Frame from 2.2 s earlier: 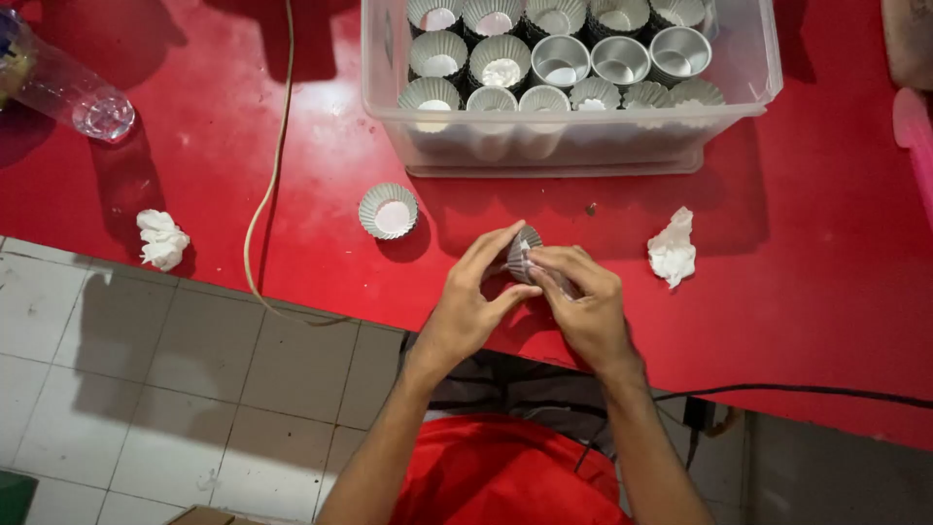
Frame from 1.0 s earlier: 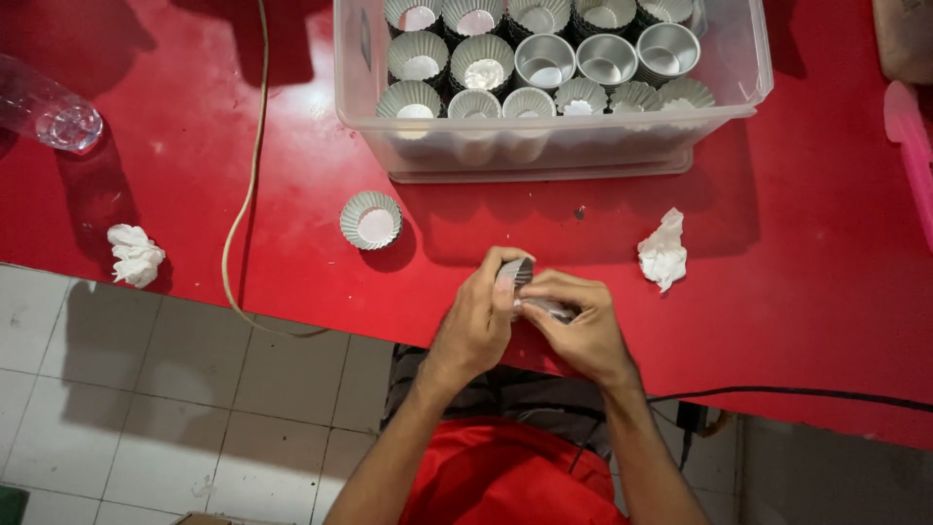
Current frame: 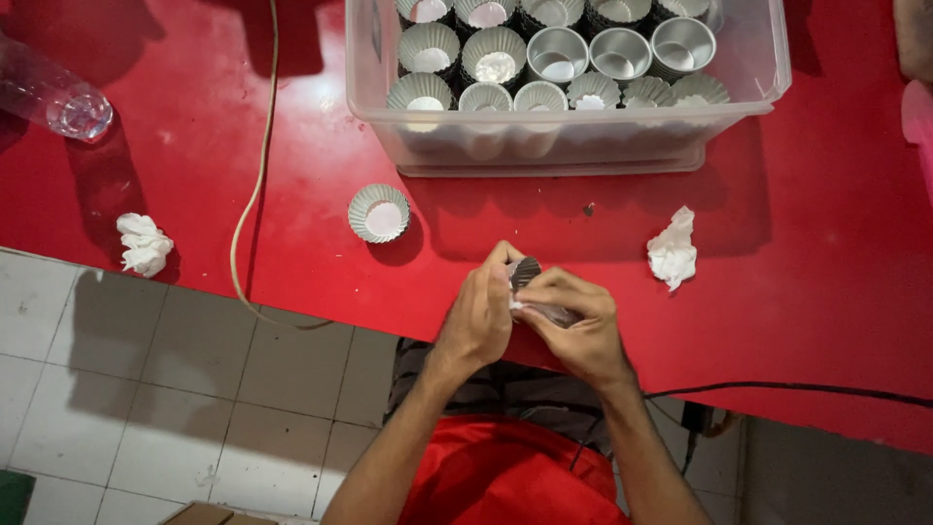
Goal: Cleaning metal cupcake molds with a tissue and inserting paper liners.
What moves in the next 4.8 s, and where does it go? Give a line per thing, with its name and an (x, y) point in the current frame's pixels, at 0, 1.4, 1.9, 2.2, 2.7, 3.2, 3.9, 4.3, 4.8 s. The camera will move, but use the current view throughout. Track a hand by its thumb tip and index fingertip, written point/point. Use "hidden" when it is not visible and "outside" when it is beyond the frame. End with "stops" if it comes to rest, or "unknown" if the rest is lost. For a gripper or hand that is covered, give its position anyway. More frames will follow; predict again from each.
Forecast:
fluted metal cupcake mold: (522, 280) (502, 278) (502, 280) (503, 284) (502, 278) (502, 279) (540, 261) (545, 259) (530, 250)
crumpled white tissue: (539, 309) (532, 307) (515, 300) (529, 281) (515, 282) (521, 311) (584, 282) (590, 288) (535, 262)
left hand: (497, 264)/(530, 279) (465, 243)/(515, 273) (465, 245)/(513, 280) (469, 245)/(520, 278) (465, 244)/(516, 272) (466, 248)/(518, 270) (500, 250)/(539, 248) (515, 264)/(523, 270) (523, 264)/(529, 272)
right hand: (515, 307)/(510, 298) (528, 305)/(526, 301) (505, 309)/(494, 297) (507, 281)/(504, 264) (507, 293)/(507, 280) (509, 316)/(503, 303) (564, 275)/(567, 270) (588, 257)/(586, 267) (527, 289)/(534, 253)

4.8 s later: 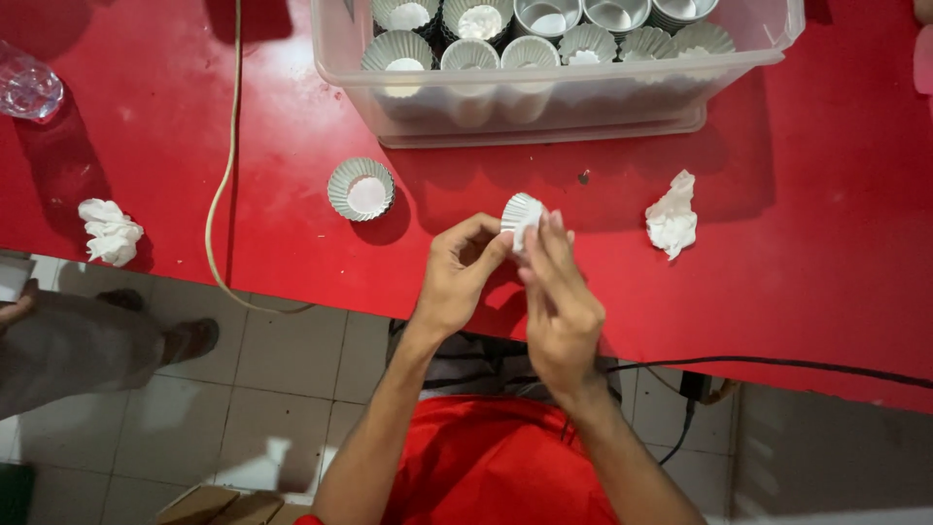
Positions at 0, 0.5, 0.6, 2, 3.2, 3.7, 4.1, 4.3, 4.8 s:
fluted metal cupcake mold: (522, 220) (528, 224) (526, 223) (537, 225) (540, 235) (534, 225) (542, 221) (548, 227) (550, 234)
crumpled white tissue: (528, 233) (532, 240) (535, 234) (552, 251) (554, 238) (544, 243) (573, 250) (577, 252) (576, 235)
left hand: (515, 236)/(522, 243) (523, 240)/(532, 246) (520, 239)/(530, 244) (531, 245)/(548, 236) (533, 256)/(550, 240) (523, 241)/(543, 232) (530, 241)/(547, 234) (538, 249)/(552, 245) (540, 252)/(556, 249)
right hand: (520, 262)/(526, 224) (528, 248)/(532, 235) (527, 247)/(530, 235) (546, 218)/(542, 198) (555, 225)/(543, 204) (544, 246)/(531, 221) (570, 248)/(576, 221) (563, 244)/(576, 223) (574, 244)/(579, 229)

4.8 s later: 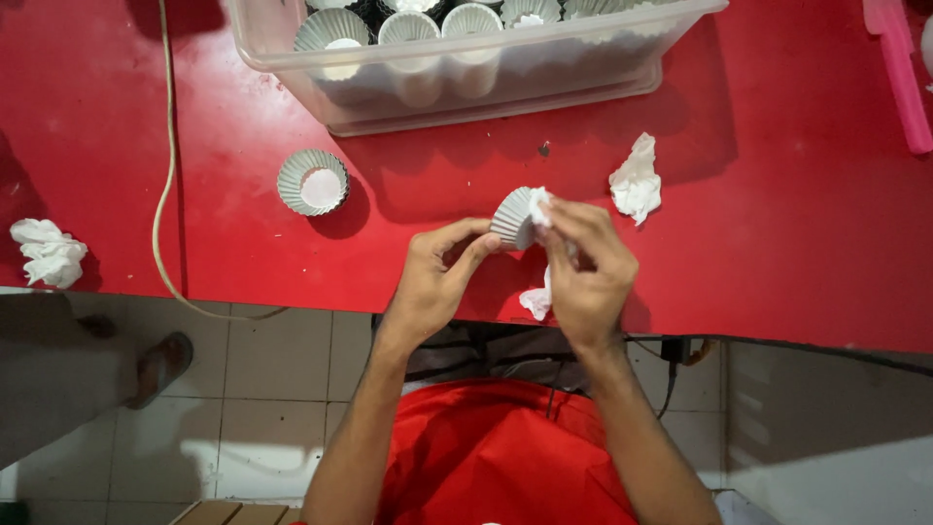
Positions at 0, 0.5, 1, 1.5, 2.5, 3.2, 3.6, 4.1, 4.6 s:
fluted metal cupcake mold: (513, 217) (523, 219) (520, 230) (530, 232) stops
crumpled white tissue: (542, 216) (514, 230) (536, 218) (523, 241) (540, 240) (550, 245) (535, 255) (547, 252) (526, 251)
left hand: (505, 236)/(522, 232) (504, 246)/(517, 236) (509, 249)/(522, 242) (509, 256)/(523, 247) (511, 254)/(525, 245) (517, 256)/(531, 247) (513, 259)/(528, 251) stops
right hand: (541, 225)/(545, 208) (514, 247)/(512, 230) (539, 228)/(536, 216) (528, 255)/(523, 247) (540, 240)/(535, 229) (543, 230)/(539, 219) (536, 247)/(529, 238) (540, 234)/(535, 224) (520, 258)/(512, 249)

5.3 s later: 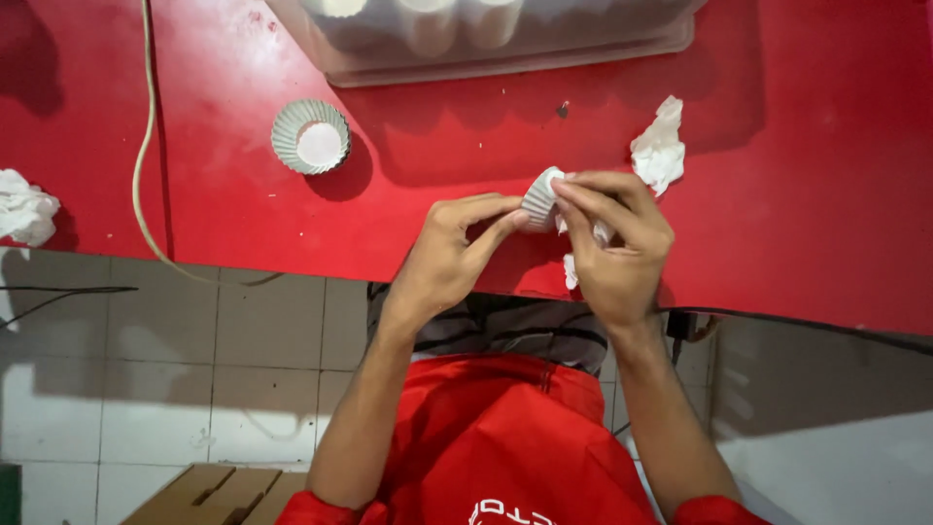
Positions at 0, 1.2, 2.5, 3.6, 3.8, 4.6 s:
fluted metal cupcake mold: (542, 198) (533, 201) (494, 208) (511, 182) (532, 171) hidden
crumpled white tissue: (567, 219) (577, 243) (533, 255) (527, 234) (539, 228) (525, 219)
left hand: (526, 217)/(547, 209) (497, 192)/(521, 196) (459, 172)/(485, 206) (528, 187)/(506, 133) (530, 211)/(562, 176) (538, 194)/(534, 163)
right hand: (555, 196)/(555, 186) (571, 194)/(568, 181) (495, 234)/(498, 228) (530, 215)/(534, 192) (540, 203)/(543, 182) (536, 217)/(537, 199)

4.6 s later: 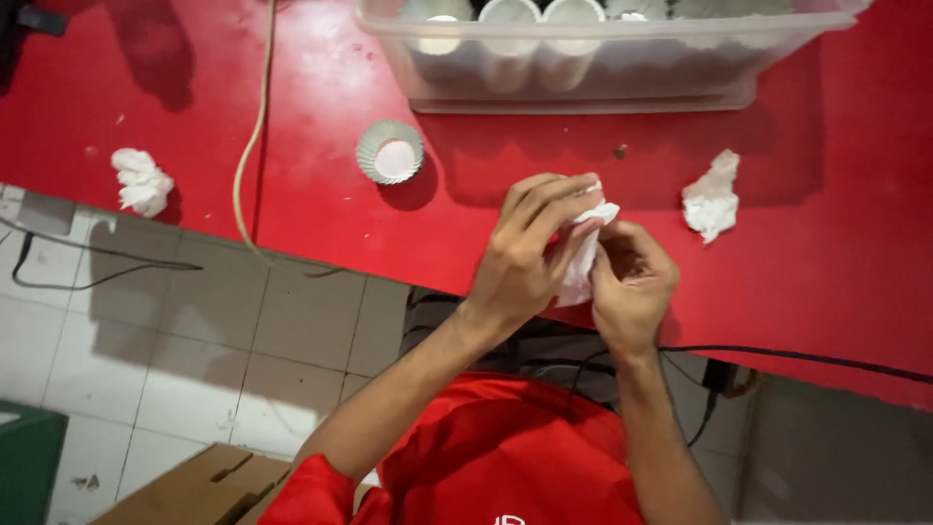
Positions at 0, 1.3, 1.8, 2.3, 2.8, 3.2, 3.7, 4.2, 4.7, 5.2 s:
fluted metal cupcake mold: hidden (581, 236) (578, 236) (574, 236) (576, 244) (569, 235) (586, 214) (591, 210) (595, 207) (631, 208)
crumpled white tissue: (586, 241) (572, 218) (589, 223) (578, 204) (584, 217) (557, 213) (484, 227) (512, 234) (541, 219) (536, 206)
left hand: (601, 220)/(600, 193) (579, 217)/(577, 184) (591, 237)/(592, 198) (576, 214)/(583, 184) (582, 234)/(587, 195) (567, 221)/(570, 195) (462, 204)/(469, 175) (510, 217)/(516, 188) (525, 207)/(545, 203) (537, 192)/(541, 198)
right hand: (589, 247)/(593, 229) (576, 255)/(586, 242) (577, 252)/(586, 238) (567, 259)/(576, 246) (569, 258)/(578, 247) (560, 259)/(570, 246) (585, 243)/(594, 228) (585, 239)/(598, 223) (593, 238)/(600, 225) (664, 230)/(656, 211)

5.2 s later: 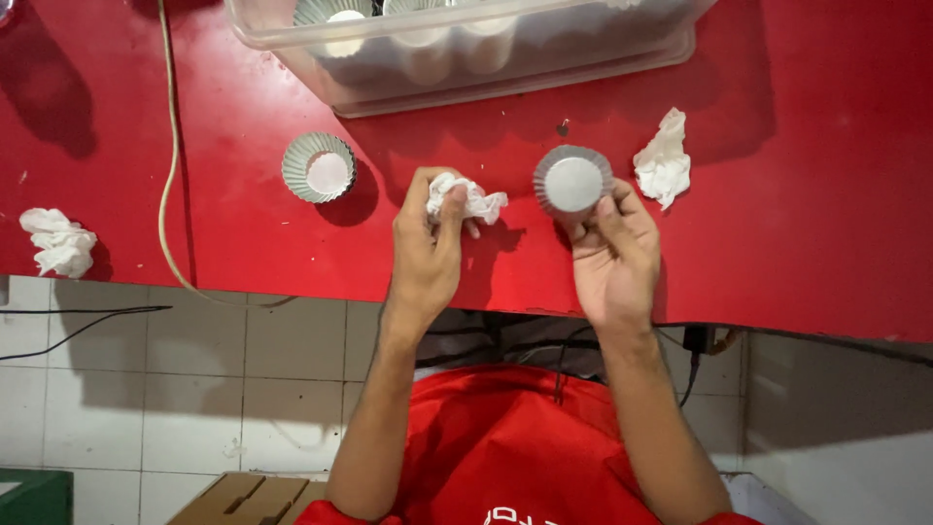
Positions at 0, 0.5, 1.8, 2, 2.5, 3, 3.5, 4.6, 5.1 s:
fluted metal cupcake mold: (573, 182) (570, 181) (567, 188) (561, 188) (562, 197) (561, 188) (535, 189) (538, 189) (544, 187)
crumpled white tissue: (465, 200) (549, 193) (546, 173) (540, 173) (542, 177) (548, 178) (519, 185) (522, 178) (530, 171)
left hand: (461, 185)/(470, 189) (551, 224)/(570, 185) (548, 226)/(569, 186) (541, 219)/(550, 164) (535, 228)/(560, 186) (538, 214)/(558, 169) (519, 210)/(525, 166) (525, 200)/(533, 155) (528, 201)/(541, 159)
right hand: (610, 201)/(601, 180) (588, 211)/(582, 192) (574, 210)/(572, 191) (571, 210)/(571, 191) (564, 214)/(570, 192) (565, 207)/(565, 185) (541, 208)/(535, 191) (545, 203)/(539, 183) (547, 203)/(545, 182)

